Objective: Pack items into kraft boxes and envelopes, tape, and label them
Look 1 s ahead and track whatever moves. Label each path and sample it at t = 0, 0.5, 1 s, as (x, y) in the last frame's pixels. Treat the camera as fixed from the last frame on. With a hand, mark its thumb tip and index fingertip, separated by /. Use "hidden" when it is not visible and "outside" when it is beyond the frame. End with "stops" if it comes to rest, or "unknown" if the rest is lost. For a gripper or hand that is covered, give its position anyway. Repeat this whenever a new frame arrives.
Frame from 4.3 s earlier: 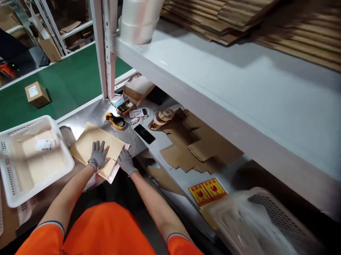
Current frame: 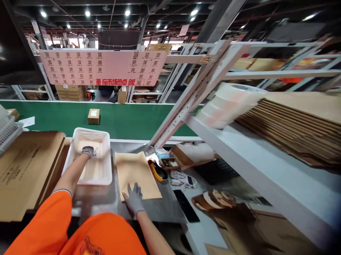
white shipping label: (93, 152) (125, 175) (127, 184)
left hand: (98, 154)/(94, 153) (125, 178)/(123, 179) unknown
right hand: (125, 194)/(129, 185) (132, 182)/(127, 182) (140, 197)/(134, 200)

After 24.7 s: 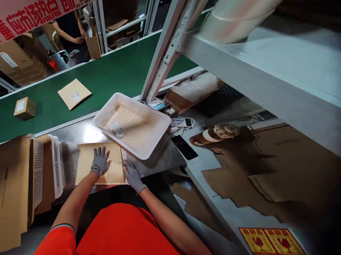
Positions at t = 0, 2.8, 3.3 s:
kraft padded envelope: (100, 164) (93, 169) (96, 172)
left hand: (109, 160)/(109, 151) (111, 165)/(101, 153) (115, 169)/(106, 155)

